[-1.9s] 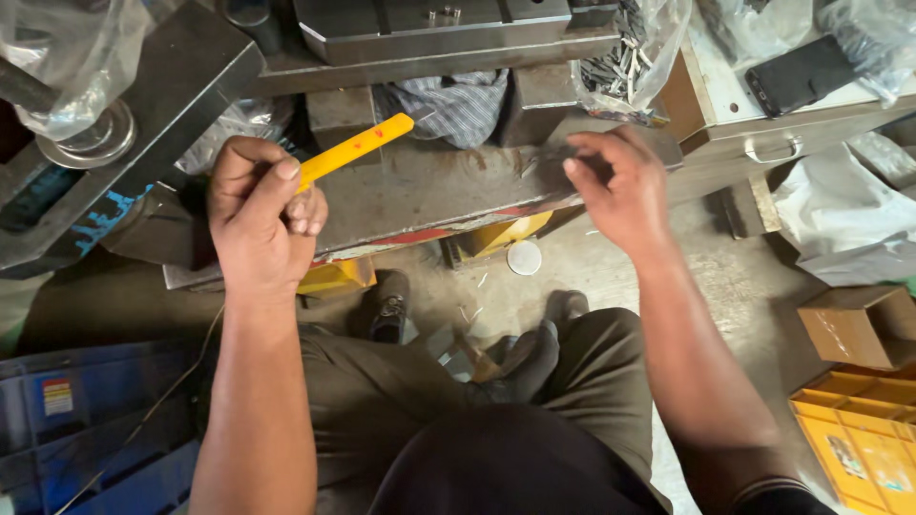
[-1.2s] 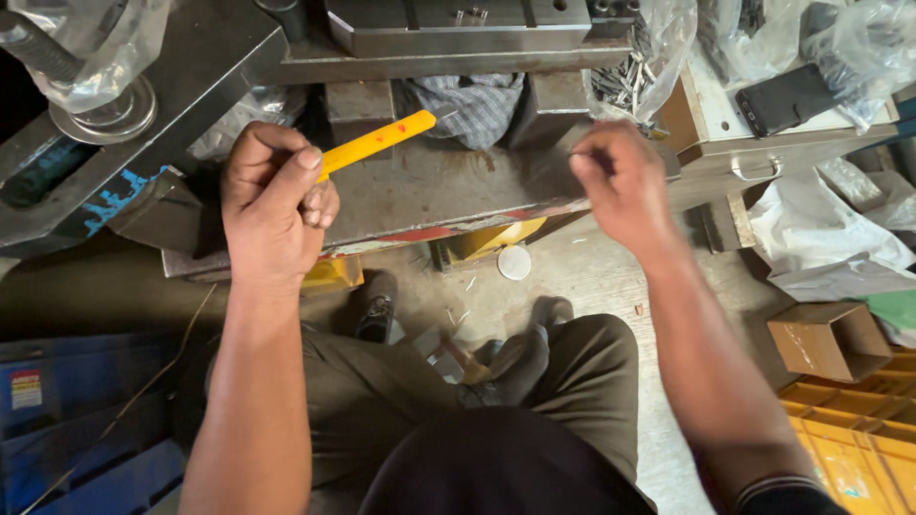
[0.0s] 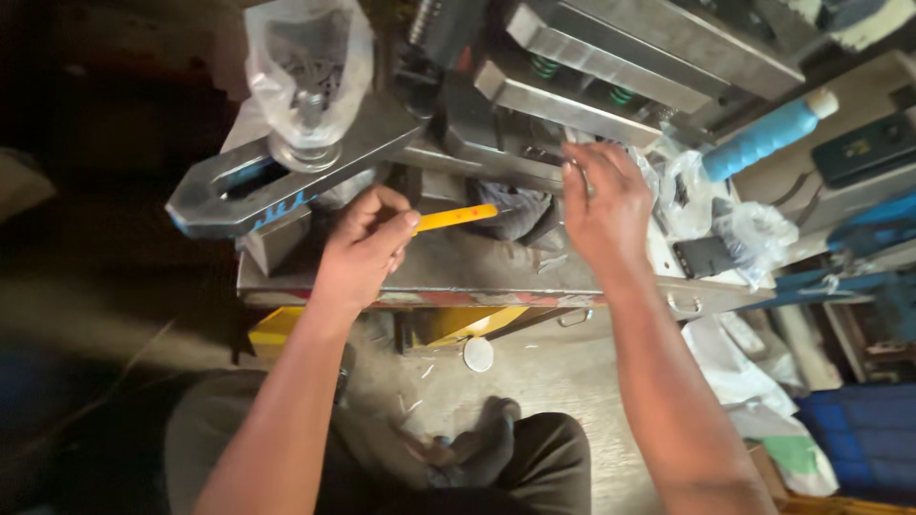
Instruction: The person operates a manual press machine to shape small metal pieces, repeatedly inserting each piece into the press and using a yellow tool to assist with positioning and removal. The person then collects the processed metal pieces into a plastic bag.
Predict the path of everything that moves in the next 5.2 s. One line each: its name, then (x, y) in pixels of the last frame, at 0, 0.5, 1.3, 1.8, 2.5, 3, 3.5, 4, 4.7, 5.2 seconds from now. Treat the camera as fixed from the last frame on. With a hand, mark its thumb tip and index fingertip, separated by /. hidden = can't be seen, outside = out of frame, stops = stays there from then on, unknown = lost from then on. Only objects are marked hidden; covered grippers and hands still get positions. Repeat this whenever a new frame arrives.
yellow utility knife: (454, 217) (471, 224) (475, 229) (475, 229) (477, 230) (478, 232) (476, 233) stops
left hand: (415, 214)/(407, 213) (444, 220)/(434, 224) (453, 224)/(443, 227) (455, 222)/(442, 225) (456, 225)/(445, 229) (454, 227)/(441, 230) (445, 234)/(435, 238) (436, 235)/(426, 241) (440, 233)/(430, 235) (442, 227)/(432, 230)
right hand: (562, 168)/(566, 146) (541, 162)/(568, 109) (548, 137)/(570, 102) (549, 131)/(567, 105) (548, 140)/(573, 108) (556, 152)/(569, 116) (550, 151)/(574, 112) (544, 156)/(570, 114) (545, 161)/(571, 114) (545, 145)/(576, 101)

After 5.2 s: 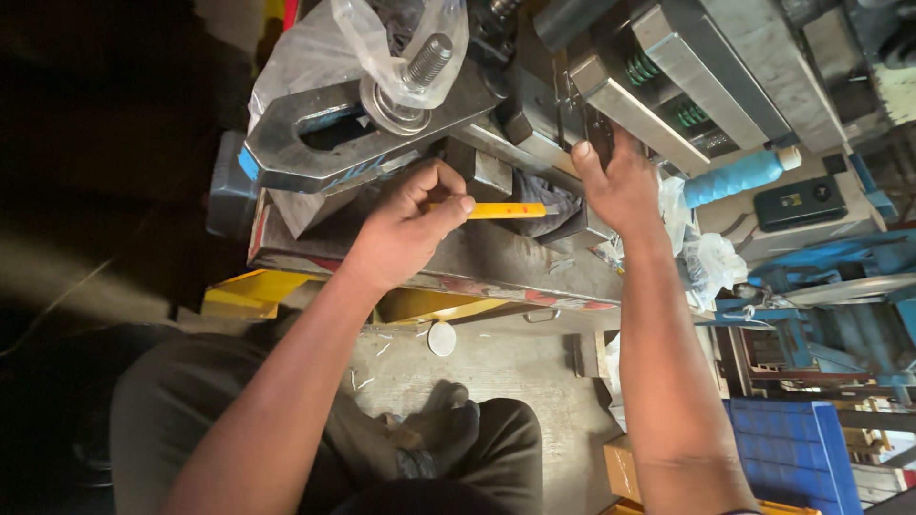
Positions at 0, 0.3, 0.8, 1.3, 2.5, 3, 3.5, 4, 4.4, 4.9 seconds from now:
yellow utility knife: (504, 210) (503, 208) (491, 201) (477, 190) (440, 197) (473, 207) (477, 204) (530, 147) (564, 106) (536, 117)
left hand: (473, 203)/(461, 205) (468, 202)/(456, 205) (455, 191)/(444, 189) (448, 167)/(438, 158) (402, 173)/(401, 165) (448, 174)/(445, 164) (453, 173)/(450, 163) (487, 150)/(484, 144) (552, 96)/(552, 95) (495, 129)/(492, 120)
right hand: (575, 138)/(609, 100) (569, 156)/(614, 109) (550, 156)/(613, 116) (520, 282)/(544, 263) (382, 431)/(379, 411) (390, 438)/(393, 410) (400, 430)/(399, 400) (404, 416)/(401, 389) (413, 411)/(410, 387) (416, 399)/(415, 381)

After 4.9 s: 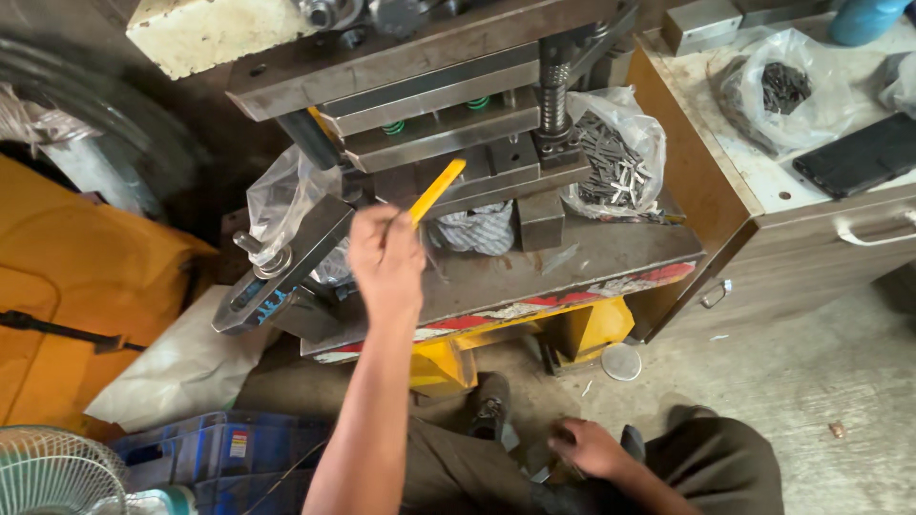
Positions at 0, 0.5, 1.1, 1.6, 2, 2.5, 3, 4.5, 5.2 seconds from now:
yellow utility knife: (435, 190) (421, 277) (422, 277) (404, 275) (413, 185) (426, 174) (437, 167) (434, 273) (433, 277)
left hand: (406, 222)/(398, 220) (383, 286)/(378, 286) (388, 293)/(382, 293) (367, 293)/(362, 294) (386, 206)/(377, 207) (402, 188)/(396, 188) (413, 175)/(407, 176) (408, 285)/(402, 285) (414, 287)/(407, 290)
right hand: (532, 437)/(538, 420) (496, 238)/(502, 170) (517, 182)/(511, 177) (637, 160)/(644, 145) (615, 196)/(619, 183) (607, 208)/(612, 199) (602, 207)/(608, 198) (487, 201)/(515, 130) (497, 185)/(509, 126)

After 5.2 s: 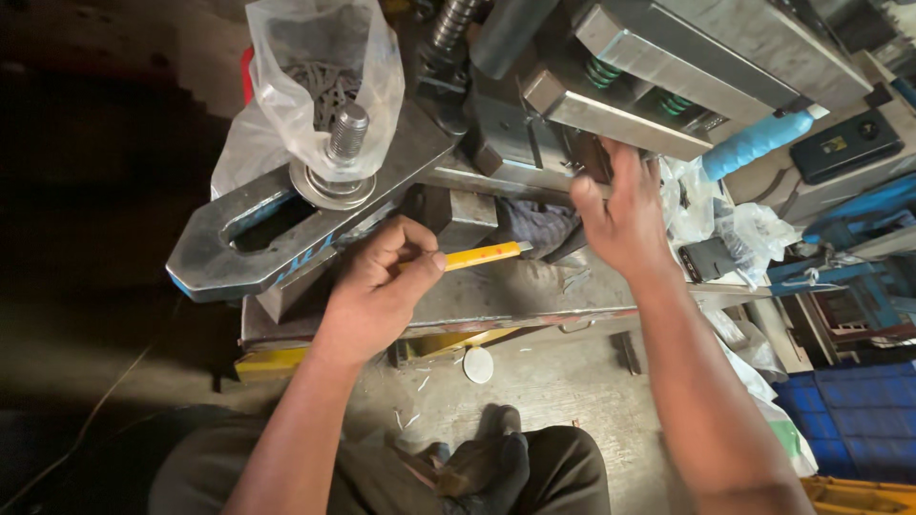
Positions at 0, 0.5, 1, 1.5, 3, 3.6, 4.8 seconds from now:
yellow utility knife: (478, 256) (480, 255) (481, 256) (481, 256) (441, 246) (430, 239) (466, 240)
left hand: (443, 260)/(432, 260) (445, 259)/(434, 259) (445, 261)/(436, 260) (446, 261)/(435, 259) (390, 243)/(381, 234) (377, 239)/(367, 232) (432, 241)/(423, 242)
right hand: (574, 182)/(605, 128) (583, 149)/(603, 115) (569, 148)/(594, 108) (567, 157)/(592, 111) (572, 318)/(584, 304) (577, 318)/(582, 313) (549, 151)/(576, 101)

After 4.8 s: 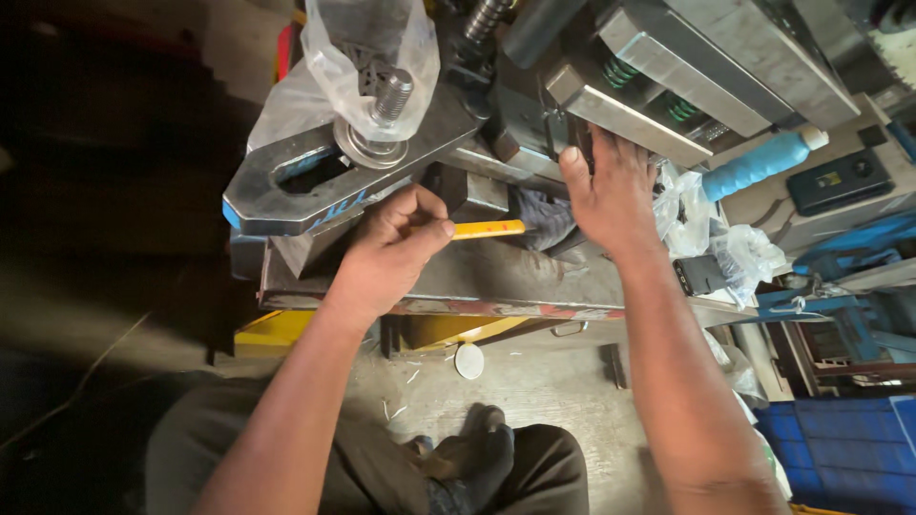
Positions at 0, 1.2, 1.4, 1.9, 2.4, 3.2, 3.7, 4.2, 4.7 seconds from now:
yellow utility knife: (484, 229) (484, 232) (483, 231) (468, 224) (494, 117) (496, 137) (508, 135) (489, 133) (435, 220)
left hand: (452, 227)/(444, 227) (452, 234)/(444, 232) (449, 230)/(441, 229) (421, 229)/(415, 225) (464, 112)/(464, 111) (459, 161)/(458, 157) (487, 134)/(487, 136) (464, 164)/(464, 166) (389, 240)/(385, 237)
right hand: (566, 155)/(594, 112) (550, 168)/(610, 107) (550, 176)/(611, 118) (520, 202)/(572, 118) (489, 182)/(524, 107) (484, 171)/(520, 101) (483, 168)/(521, 98) (489, 172)/(515, 86) (499, 171)/(501, 121)

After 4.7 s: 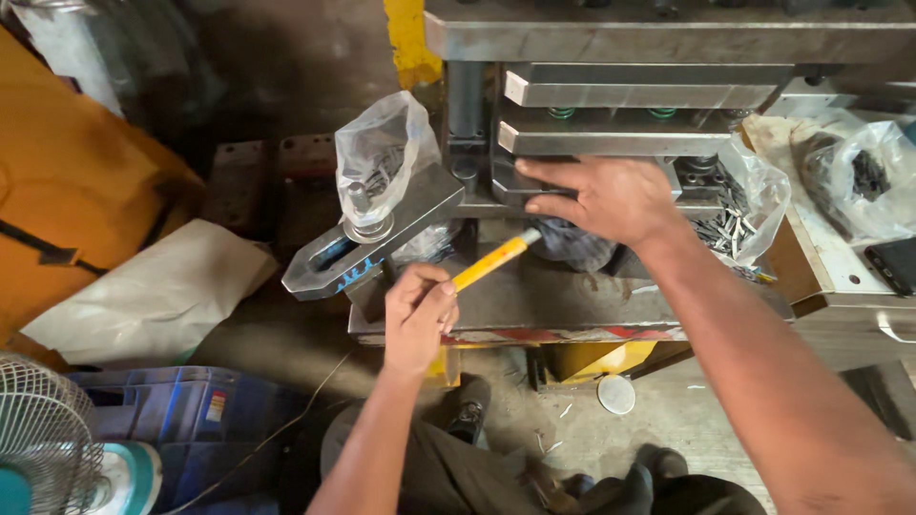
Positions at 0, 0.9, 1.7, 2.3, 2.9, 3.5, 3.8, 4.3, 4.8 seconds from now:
yellow utility knife: (488, 263) (512, 262) (494, 267) (496, 268) (494, 269) (496, 269) (495, 270) stops
left hand: (451, 286)/(448, 284) (481, 271)/(479, 273) (459, 277)/(456, 275) (461, 278)/(458, 277) (459, 281)/(456, 279) (459, 284)/(456, 281) (458, 283)/(456, 279) (448, 280)/(441, 274) (449, 275)/(444, 270)
right hand: (530, 211)/(526, 167) (431, 149)/(408, 136) (511, 215)/(511, 167) (514, 214)/(531, 163) (523, 217)/(541, 141) (534, 212)/(569, 135) (528, 214)/(552, 142) (577, 274)/(589, 253) (477, 347)/(501, 298)

